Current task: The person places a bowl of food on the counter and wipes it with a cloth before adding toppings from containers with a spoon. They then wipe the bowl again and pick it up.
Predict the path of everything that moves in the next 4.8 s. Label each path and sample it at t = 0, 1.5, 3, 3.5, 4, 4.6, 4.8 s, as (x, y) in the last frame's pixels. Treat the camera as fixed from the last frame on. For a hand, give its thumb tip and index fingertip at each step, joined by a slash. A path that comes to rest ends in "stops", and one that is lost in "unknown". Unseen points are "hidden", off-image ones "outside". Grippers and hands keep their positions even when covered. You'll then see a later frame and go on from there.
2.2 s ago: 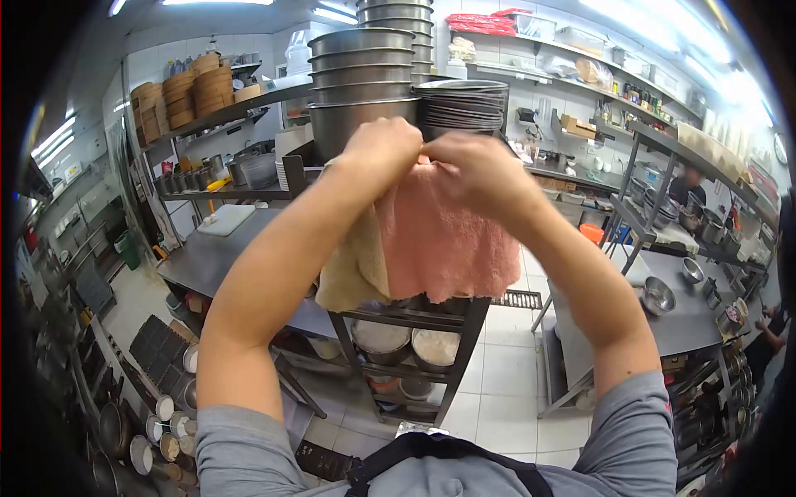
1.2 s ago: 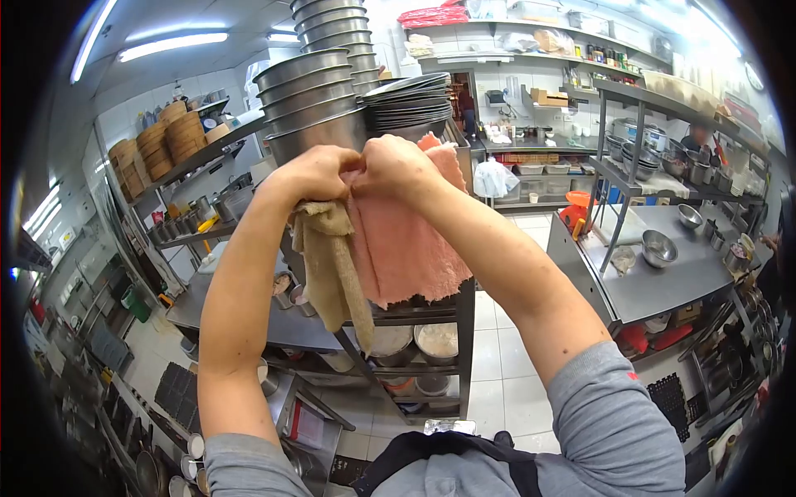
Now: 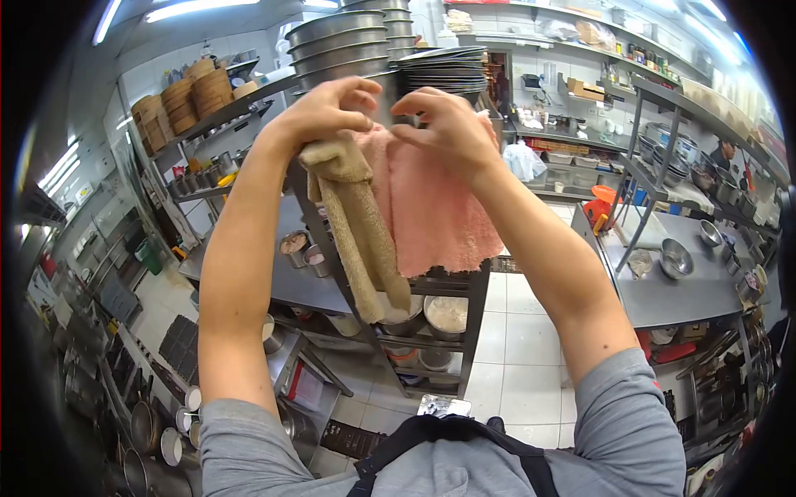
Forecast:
beige towel: (357, 226) (419, 208) hidden hidden hidden hidden hidden
left hand: (367, 124)/(377, 91) (424, 116)/(402, 129) unknown
right hand: (397, 128)/(402, 109) (418, 147)/(456, 131) unknown

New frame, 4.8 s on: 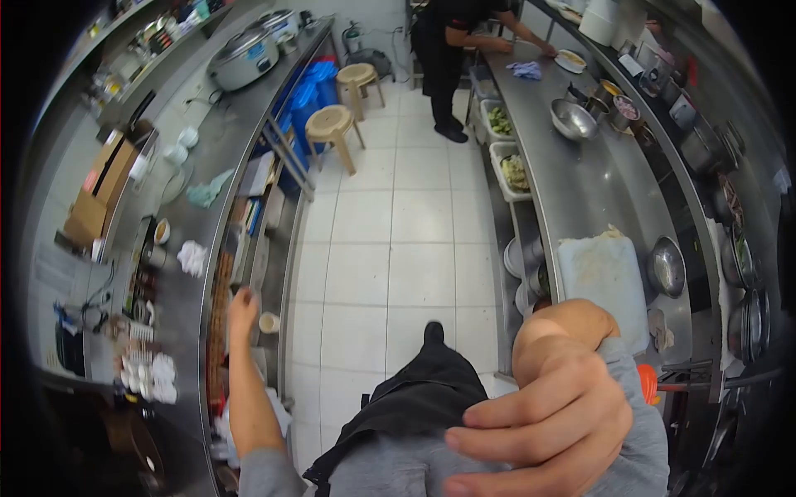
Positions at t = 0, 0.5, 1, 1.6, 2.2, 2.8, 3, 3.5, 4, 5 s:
crumpled white rag with red print: (192, 257) (192, 257) (192, 257) (192, 257) (192, 257) (188, 263) (197, 264) (195, 296) (194, 379) (182, 380)
left hand: (257, 303)/(251, 295) (335, 300)/(330, 299) (373, 165)/(371, 163) (321, 304)/(316, 310) (269, 316)/(264, 313) (360, 463)/(356, 463) (283, 412)/(286, 416) (157, 390)/(155, 393) (170, 404)/(172, 407) (200, 476)/(203, 475)
right hand: (519, 496)/(495, 490) (499, 189)/(500, 186) (514, 158)/(521, 152) (523, 168)/(519, 157) (403, 232)/(403, 231) (171, 265)/(167, 255) (185, 274)/(178, 268) (181, 301)/(174, 302) (182, 391)/(176, 388) (179, 413)/(178, 411)

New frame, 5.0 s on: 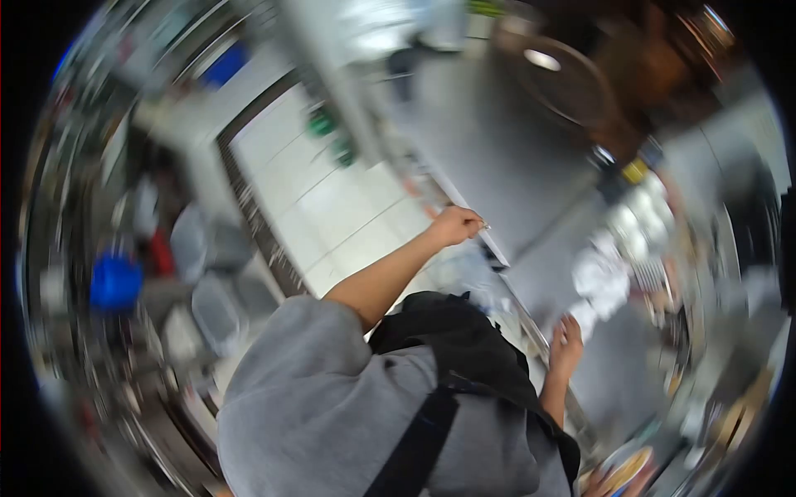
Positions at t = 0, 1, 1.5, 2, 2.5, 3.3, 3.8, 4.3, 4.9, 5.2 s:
crumpled white rag with red print: (580, 321) (576, 331) stops
white towel with red lettering: (592, 276) (592, 276) (592, 276) (592, 276) (616, 277) (686, 231) (577, 302) (620, 262) (596, 295) (585, 302)
left hand: (480, 223)/(478, 223) (182, 280)/(182, 281) (308, 315)/(312, 307) (518, 274)/(518, 267) (622, 262)/(621, 258) (738, 176)/(738, 171) (586, 254)/(582, 249) (580, 206)/(583, 201) (592, 311)/(608, 308) (565, 291)/(565, 278)
right hand: (559, 326)/(564, 319) (361, 343)/(368, 339) (403, 398)/(406, 398) (481, 427)/(479, 426) (551, 402)/(552, 400) (663, 286)/(665, 272) (599, 338)/(603, 323) (634, 327)/(632, 321) (579, 338)/(578, 340) (586, 341)/(598, 332)

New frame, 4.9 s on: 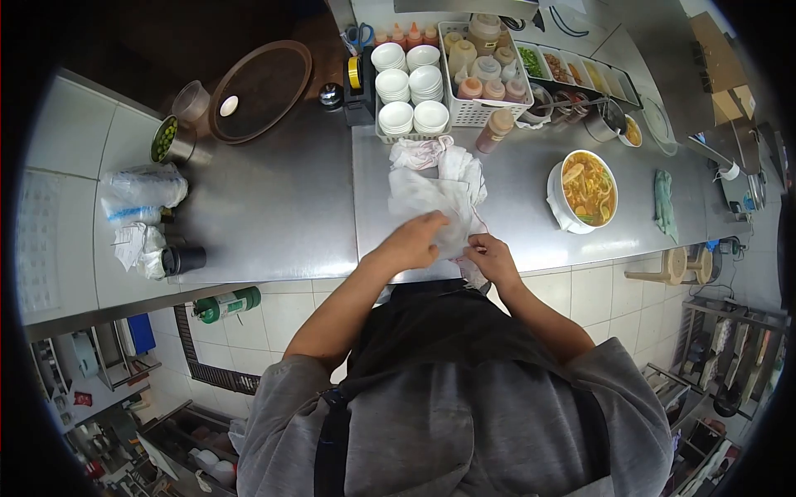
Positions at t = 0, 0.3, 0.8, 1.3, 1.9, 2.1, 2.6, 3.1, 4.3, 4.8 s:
white towel with red lettering: (432, 209) (439, 217) (525, 245) (657, 189) (649, 194) stops
white towel with red lettering: (464, 169) (464, 169) (464, 169) (461, 177) (454, 158) (421, 173) (394, 161) (388, 187) (401, 239) (432, 233)
left hand: (431, 237)/(443, 214) (415, 232)/(403, 223) (485, 183)/(484, 177) (448, 180)/(433, 177) (456, 156)/(465, 139) (403, 167)/(416, 148) (390, 146)/(397, 122) (332, 202)/(336, 190) (344, 262)/(329, 262) (424, 226)/(409, 213)
right hand: (467, 251)/(473, 249) (471, 250)/(473, 230) (554, 258)/(552, 241) (654, 217)/(659, 198) (498, 170)/(502, 141) (447, 174)/(443, 156) (402, 156)/(400, 129) (414, 173)/(416, 161) (458, 235)/(458, 217) (481, 236)/(478, 224)

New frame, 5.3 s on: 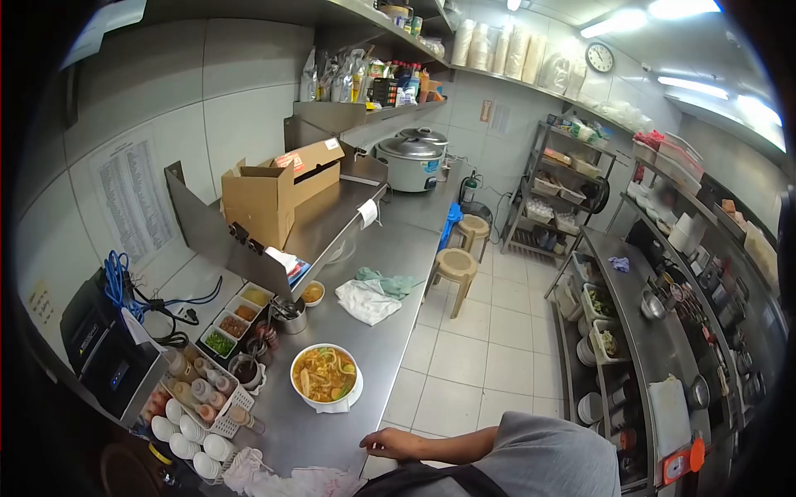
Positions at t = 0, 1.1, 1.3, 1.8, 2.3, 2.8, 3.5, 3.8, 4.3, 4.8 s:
frayed white cloth with pink stripe: (250, 473) (250, 473) (244, 466) outside outside (200, 492) outside outside outside outside

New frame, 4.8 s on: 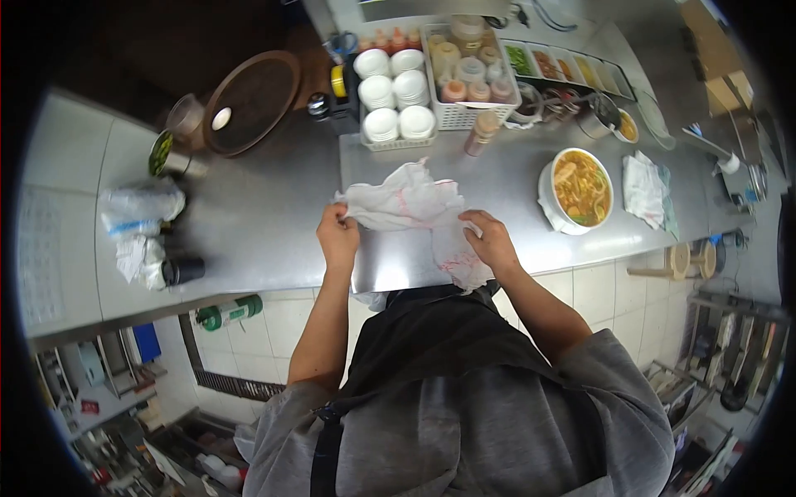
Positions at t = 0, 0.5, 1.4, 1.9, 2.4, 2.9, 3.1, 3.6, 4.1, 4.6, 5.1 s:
frayed white cloth with pink stripe: (402, 201) (428, 187) (679, 210) (654, 180) (654, 171) stops
green cloth: (668, 203) (668, 203) (684, 200) (678, 192) (716, 219) (732, 253) (712, 258) (712, 240) (672, 195) (697, 199) (684, 198)
left hand: (352, 222)/(349, 215) (415, 204)/(416, 190) (668, 208)/(670, 193) (655, 197)/(654, 177) (710, 210)/(711, 201) (736, 210)/(732, 215) (717, 224)/(712, 241) (707, 205)/(708, 198) (659, 205)/(660, 198) (699, 228)/(705, 227) (680, 216)/(683, 210)
right hand: (470, 229)/(465, 217) (593, 282)/(592, 276) (696, 213)/(697, 209) (683, 209)/(687, 205) (736, 208)/(734, 204) (747, 277)/(745, 269) (706, 290)/(702, 285) (725, 257)/(726, 253) (690, 230)/(693, 225) (687, 259)/(686, 256) (691, 215)/(692, 215)

